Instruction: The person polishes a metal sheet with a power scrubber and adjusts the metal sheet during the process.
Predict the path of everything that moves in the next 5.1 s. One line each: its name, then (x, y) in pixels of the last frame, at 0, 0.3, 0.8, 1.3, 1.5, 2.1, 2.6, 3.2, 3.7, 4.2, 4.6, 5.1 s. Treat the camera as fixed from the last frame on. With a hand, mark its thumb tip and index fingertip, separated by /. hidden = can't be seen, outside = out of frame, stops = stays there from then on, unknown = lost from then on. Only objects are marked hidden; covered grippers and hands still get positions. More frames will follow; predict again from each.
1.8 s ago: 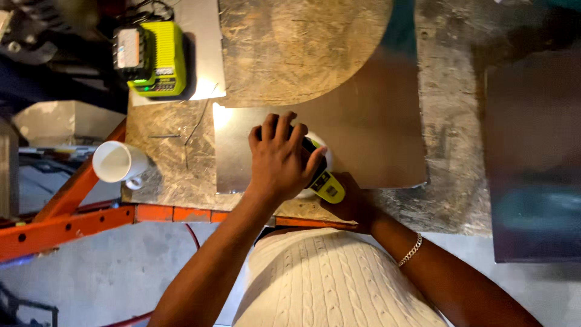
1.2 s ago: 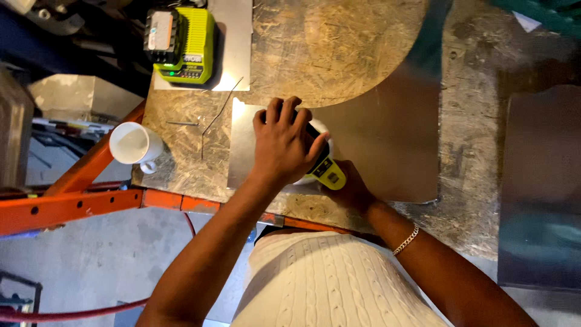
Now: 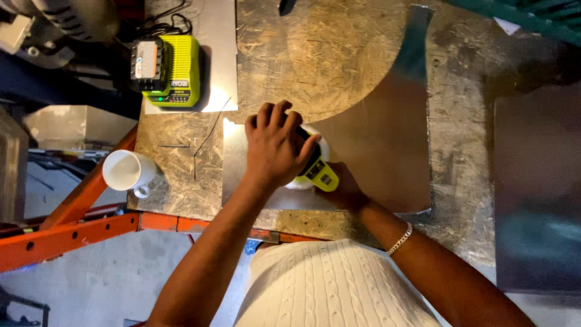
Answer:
lime-green cordless power scrubber: (307, 154) (293, 148) (354, 144) (379, 156) (358, 157) (313, 153) (352, 145) (347, 138) (390, 126) (366, 136) (351, 125) (417, 114)
left hand: (319, 137)/(298, 125) (302, 128)/(281, 118) (381, 123)/(359, 108) (414, 133)/(390, 115) (385, 137)/(364, 118) (328, 135)/(306, 121) (288, 153)/(275, 133) (272, 187)/(247, 148) (267, 183)/(244, 145) (263, 183)/(239, 144) stops
right hand: (316, 187)/(315, 181) (308, 179)/(305, 177) (351, 175)/(352, 173) (367, 187)/(372, 184) (351, 188)/(354, 184) (324, 185)/(321, 182) (364, 182)/(366, 185) (351, 180)/(362, 181) (389, 170)/(395, 168) (368, 182)/(375, 180) (356, 169)/(367, 160) (405, 155)/(412, 155)

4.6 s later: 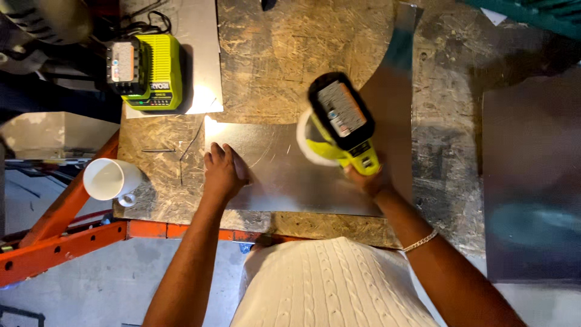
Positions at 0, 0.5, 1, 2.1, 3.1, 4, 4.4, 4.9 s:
lime-green cordless power scrubber: (339, 124) (404, 110) (349, 121) (339, 130) (364, 147) (381, 154) (335, 184) (405, 165)
right hand: (345, 167)/(356, 158) (393, 152)/(401, 152) (352, 167)/(361, 163) (341, 176)/(348, 171) (362, 195)/(367, 190) (381, 195)/(387, 196) (343, 224)/(347, 224) (395, 209)/(400, 211)

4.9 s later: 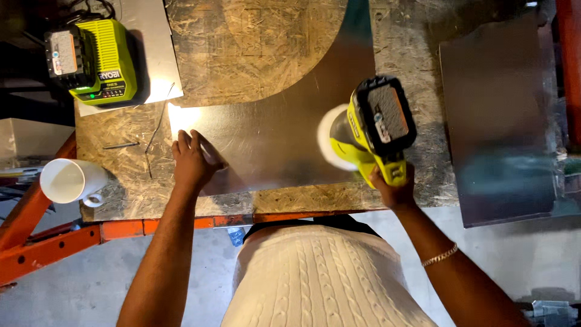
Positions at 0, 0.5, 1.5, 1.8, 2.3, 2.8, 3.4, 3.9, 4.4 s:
lime-green cordless power scrubber: (374, 127) (339, 159) (363, 166) (390, 143) (369, 91) (298, 111) (351, 128) (324, 78) (278, 109)
metal sheet with curved cutout: (298, 125) (297, 129) (295, 132) (297, 132) (300, 130) (298, 127) (287, 140) stops
left hand: (226, 169)/(193, 133) (226, 169)/(192, 133) (225, 169)/(193, 134) (224, 170)/(193, 135) (222, 170)/(192, 134) (221, 169)/(189, 134) (210, 179)/(178, 142) stops
right hand: (370, 172)/(375, 173) (346, 198)/(352, 191) (367, 208)/(372, 205) (388, 182)/(394, 187) (363, 136)/(370, 136) (306, 153)/(321, 136) (362, 169)/(366, 160) (331, 124)/(348, 109) (302, 145)/(305, 141)

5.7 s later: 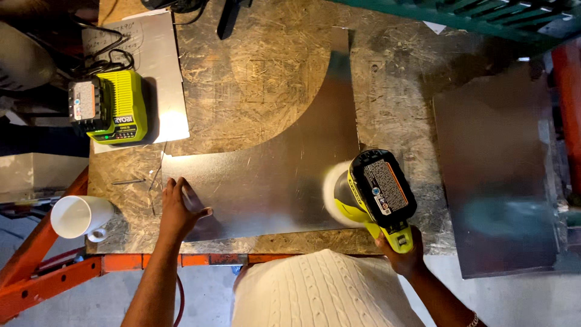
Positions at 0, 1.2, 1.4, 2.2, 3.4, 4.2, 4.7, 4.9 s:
lime-green cordless power scrubber: (374, 196) (316, 134) (345, 121) (342, 108) (365, 49) (359, 56) (345, 115) (345, 133)
right hand: (377, 240)/(383, 237) (330, 174)/(335, 170) (350, 165)/(359, 164) (344, 149)/(350, 149) (358, 94)/(365, 94) (355, 103)/(364, 99) (346, 159)/(353, 158) (343, 173)/(351, 174)

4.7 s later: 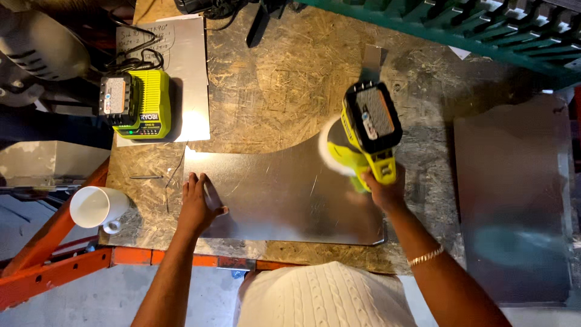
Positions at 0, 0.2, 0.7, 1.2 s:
lime-green cordless power scrubber: (365, 131) (364, 149) (376, 180) (379, 203)
right hand: (362, 175)/(369, 174) (358, 188)/(366, 190) (393, 217)/(375, 219) (394, 246)/(387, 237)

